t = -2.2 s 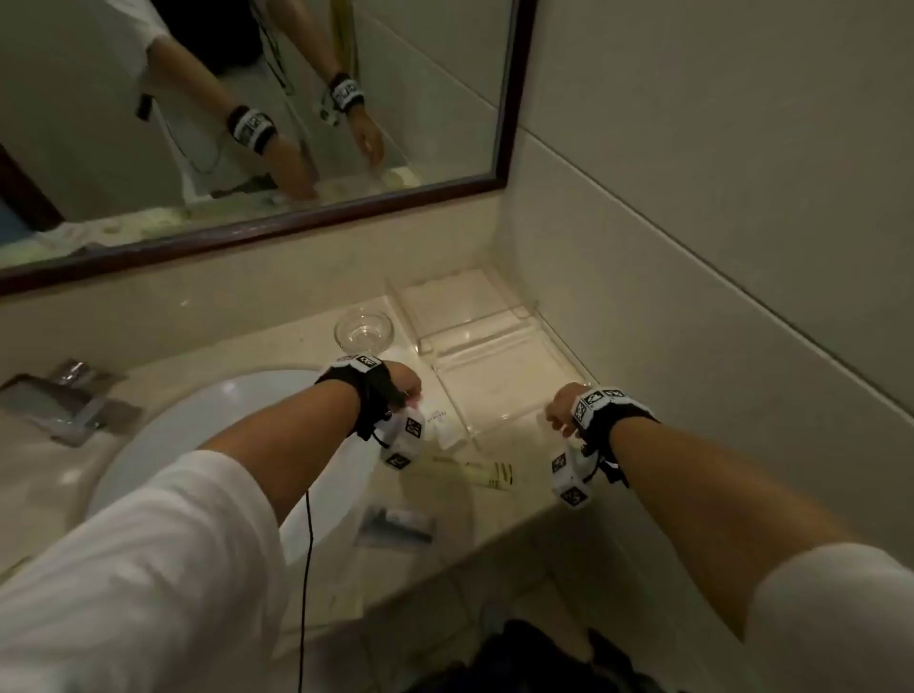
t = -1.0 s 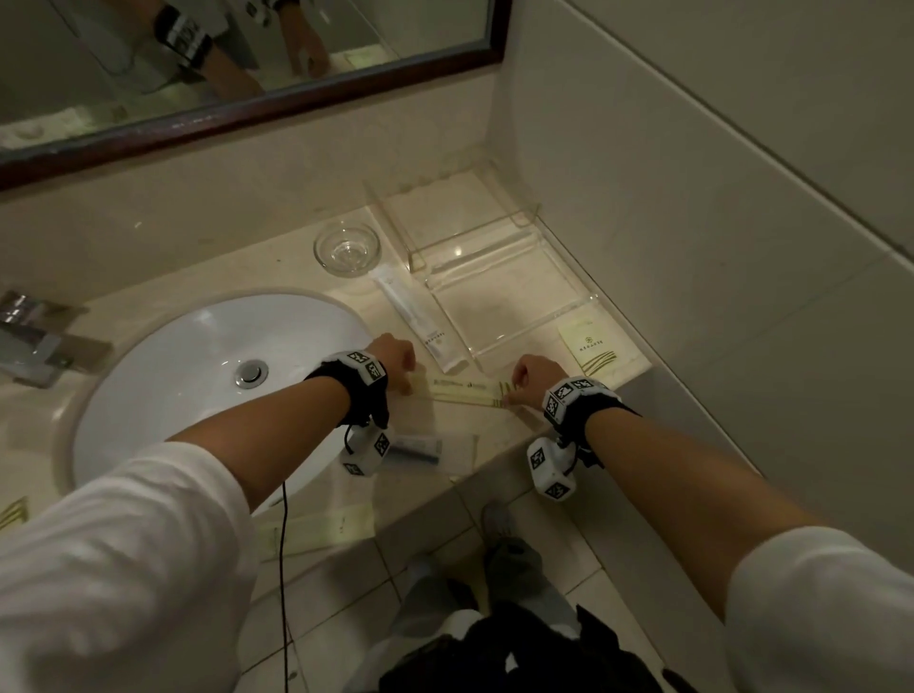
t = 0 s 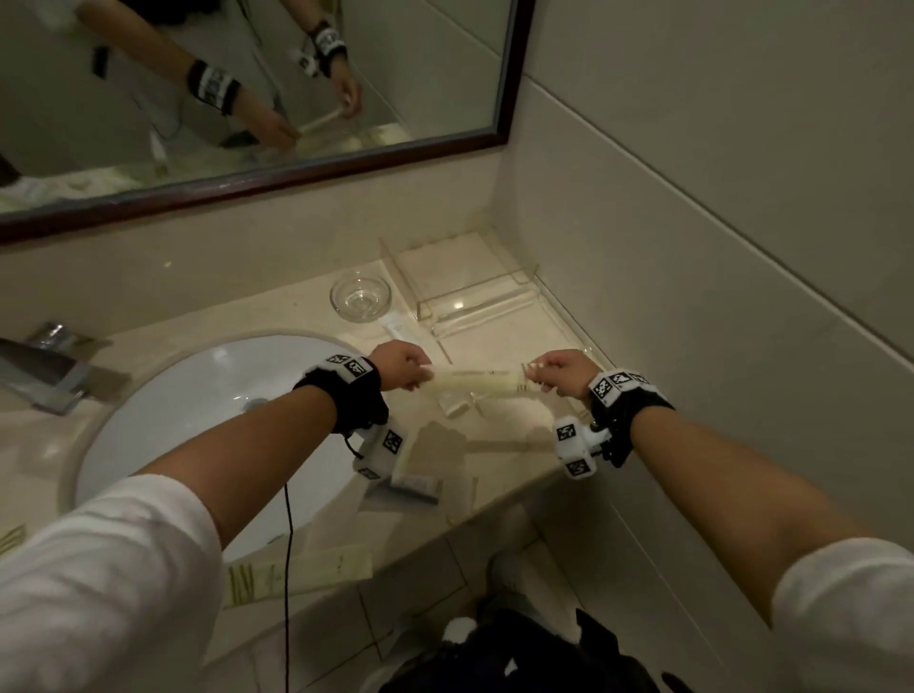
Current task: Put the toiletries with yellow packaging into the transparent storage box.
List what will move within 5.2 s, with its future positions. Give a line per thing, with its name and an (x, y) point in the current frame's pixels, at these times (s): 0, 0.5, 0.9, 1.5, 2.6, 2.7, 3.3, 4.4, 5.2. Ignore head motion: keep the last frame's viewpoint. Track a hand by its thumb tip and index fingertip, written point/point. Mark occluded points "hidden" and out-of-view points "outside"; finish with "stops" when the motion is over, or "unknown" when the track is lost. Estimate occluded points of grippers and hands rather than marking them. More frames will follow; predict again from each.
long yellow toiletry packet: (480, 381) (504, 337) (516, 352) (511, 365) (512, 367) (513, 366) (507, 372) hidden (522, 353)
left hand: (430, 374)/(426, 374) (460, 349)/(456, 348) (472, 359)/(466, 358) (470, 373)/(461, 372) (475, 378)/(467, 376) (476, 378)/(467, 375) (470, 381)/(473, 370) (554, 358)/(546, 355) (580, 393)/(569, 370)
right hand: (525, 374)/(532, 376) (545, 319)/(548, 328) (551, 335)/(552, 343) (538, 349)/(552, 360) (543, 353)/(556, 360) (545, 354)/(557, 355) (538, 361)/(543, 362) (595, 373)/(601, 380) (589, 409)/(612, 413)

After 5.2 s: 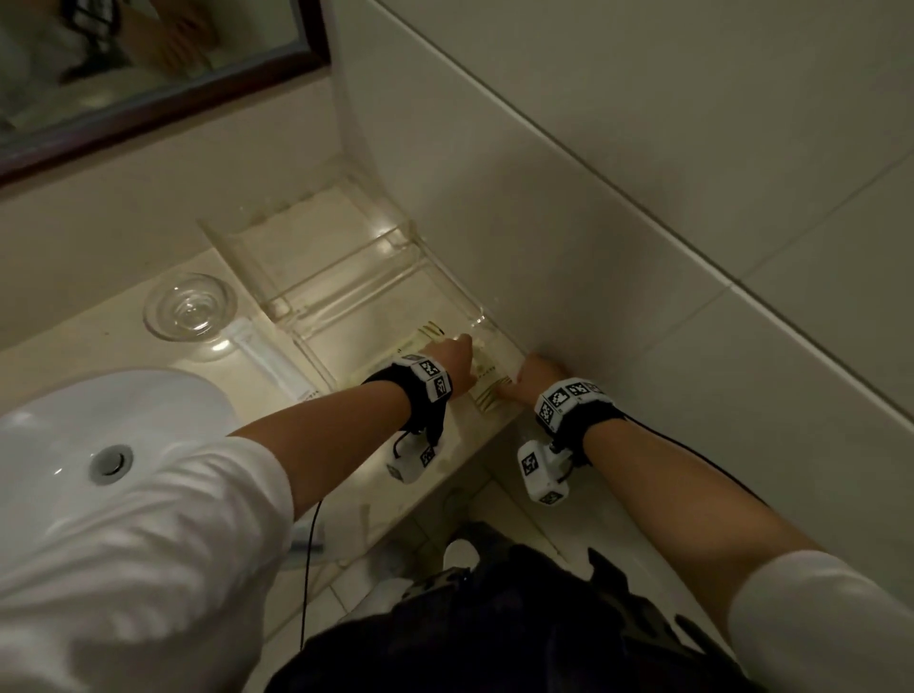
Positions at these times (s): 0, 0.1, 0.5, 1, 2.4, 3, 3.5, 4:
small yellow toiletry sachet: (484, 380) (485, 380) (488, 378) (481, 383) (348, 334) (347, 321) (335, 325) (334, 323)
left hand: (476, 377)/(462, 348) (474, 377)/(460, 351) (468, 373)/(457, 346) (461, 353)/(450, 354) (329, 342)/(314, 353) (321, 334)/(308, 346) (316, 346)/(308, 351) (313, 348)/(307, 351)
right hand: (489, 391)/(516, 388) (486, 392)/(511, 387) (497, 393)/(521, 398) (500, 393)/(511, 386) (376, 321)/(388, 324) (372, 316)/(383, 321) (353, 318)/(377, 326) (365, 312)/(379, 298)

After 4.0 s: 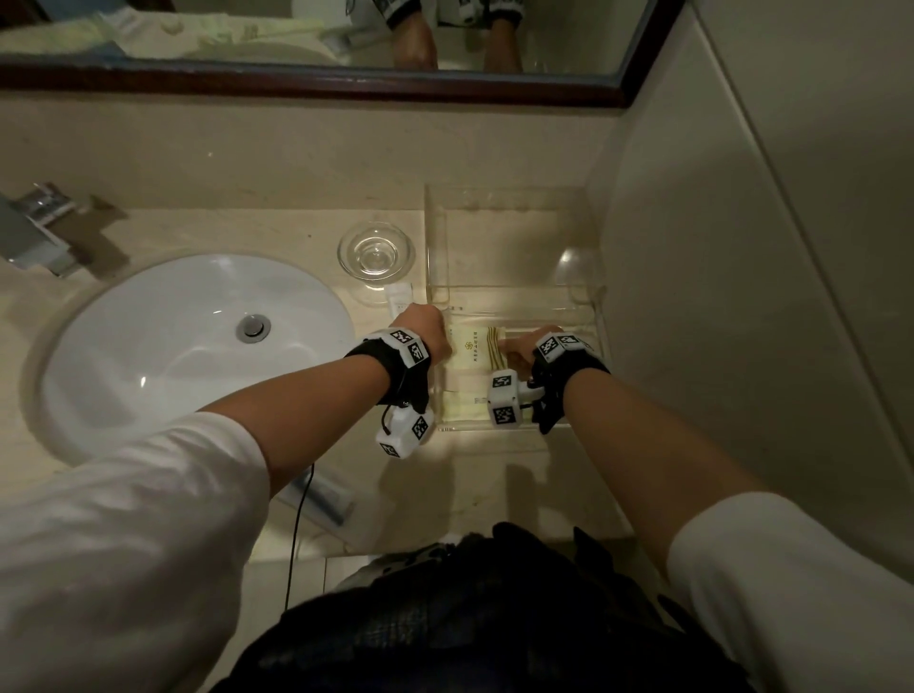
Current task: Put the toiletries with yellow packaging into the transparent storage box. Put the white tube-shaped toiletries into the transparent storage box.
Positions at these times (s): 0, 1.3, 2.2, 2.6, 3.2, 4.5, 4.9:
long white toiletry packet: (400, 299) (400, 299) (400, 299) (400, 299) (392, 352) (411, 356) (429, 347)
left hand: (442, 349)/(436, 347) (423, 327)/(411, 335) (366, 326)/(360, 319) (374, 322)/(371, 310) (399, 309)/(388, 316) (399, 311)/(387, 310) (383, 317)/(380, 316)
right hand: (506, 346)/(526, 343) (493, 341)/(512, 357) (419, 369)/(435, 373) (402, 397)/(433, 389) (396, 413)/(432, 390) (451, 408)/(453, 402) (506, 389)/(511, 370)

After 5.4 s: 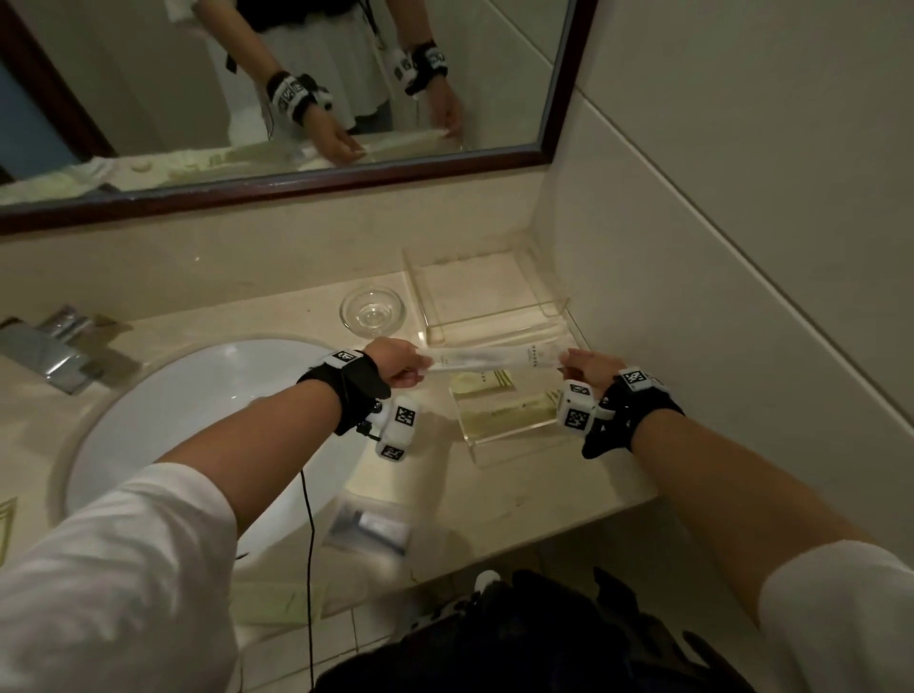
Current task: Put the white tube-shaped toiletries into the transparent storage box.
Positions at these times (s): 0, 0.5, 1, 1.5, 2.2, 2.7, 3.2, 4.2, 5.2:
long white toiletry packet: (494, 357) (508, 380) (516, 383) (515, 388) (518, 389) (516, 390) (525, 389) stops
left hand: (432, 364)/(418, 364) (450, 385)/(444, 379) (465, 383)/(451, 382) (465, 397)/(453, 391) (466, 403)/(457, 395) (467, 396)/(458, 391) (457, 365)/(450, 368) (335, 488)/(321, 492) (352, 511)/(320, 525)
right hand: (559, 356)/(558, 355) (570, 378)/(567, 363) (569, 366)/(569, 361) (571, 368)/(567, 366) (567, 370)/(567, 367) (570, 368)/(567, 362) (548, 340)/(548, 331) (392, 480)/(399, 465) (409, 513)/(414, 505)

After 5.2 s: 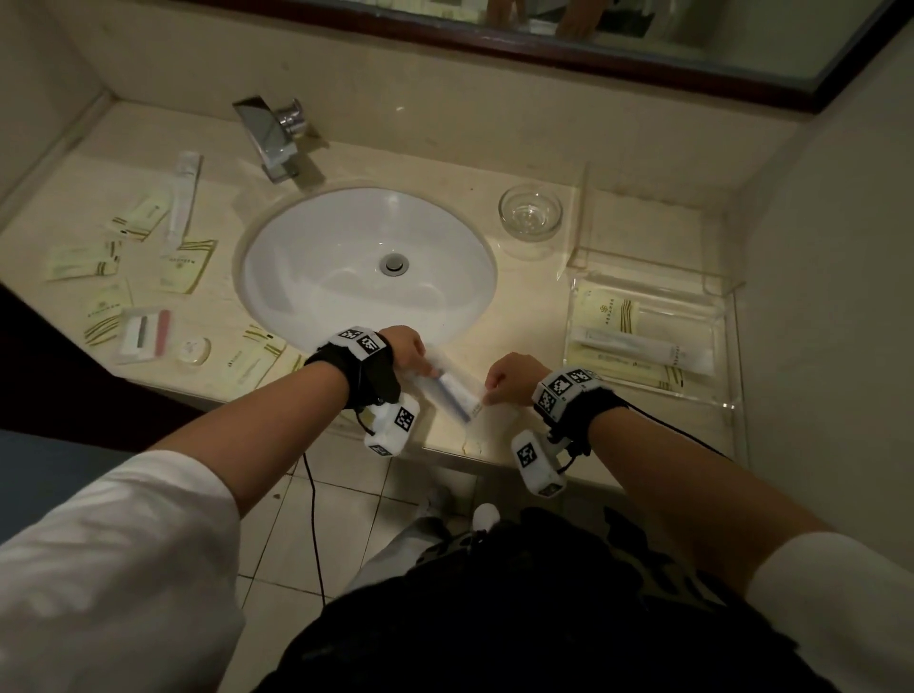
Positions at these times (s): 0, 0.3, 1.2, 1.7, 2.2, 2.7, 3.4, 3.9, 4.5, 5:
translucent packet with razor and white tube: (454, 391) (478, 364) (594, 322) (651, 325) (673, 309) (674, 310) (680, 318) stops
left hand: (439, 371)/(412, 366) (445, 342)/(426, 337) (561, 298)/(554, 295) (623, 305)/(615, 301) (639, 291)/(636, 289) (640, 299)/(640, 296) (650, 311)/(640, 313) (658, 305)/(645, 305) (664, 311)/(649, 302) (654, 310)/(658, 308)
right hand: (484, 399)/(491, 396) (504, 354)/(511, 359) (633, 319)/(642, 327) (678, 319)/(676, 338) (702, 299)/(693, 322) (709, 298)/(697, 319) (710, 309)/(696, 319) (712, 316)/(708, 306) (724, 313)/(707, 311) (689, 324)/(703, 326)

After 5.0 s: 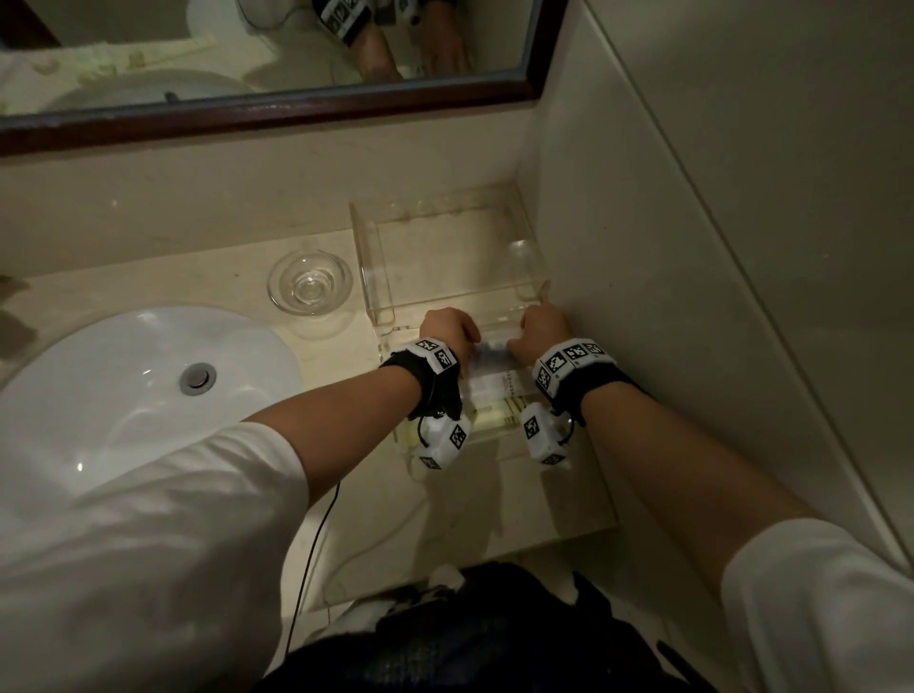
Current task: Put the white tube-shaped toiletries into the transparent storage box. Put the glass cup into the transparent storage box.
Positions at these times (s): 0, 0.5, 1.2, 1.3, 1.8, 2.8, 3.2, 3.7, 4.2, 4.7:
translucent packet with razor and white tube: (496, 354) (493, 353) (468, 366) hidden hidden hidden hidden hidden hidden hidden
clear glass cup: (310, 283) (310, 283) (310, 283) (310, 283) (310, 283) (307, 281) (321, 237) (412, 227) (443, 232) (446, 230)
left hand: (472, 346)/(476, 340) (468, 348)/(471, 343) (401, 306)/(413, 302) (358, 289)/(365, 287) (250, 299)/(243, 312) (288, 308)/(286, 303) (290, 259)/(291, 255) (389, 248)/(387, 244) (422, 254)/(420, 251) (424, 247)/(421, 249)
right hand: (512, 343)/(523, 344) (517, 341)/(530, 327) (450, 288)/(455, 275) (406, 278)/(417, 268) (306, 292)/(327, 300) (320, 313)/(307, 321) (328, 269)/(318, 276) (425, 253)/(413, 259) (457, 254)/(446, 264) (462, 250)/(448, 258)

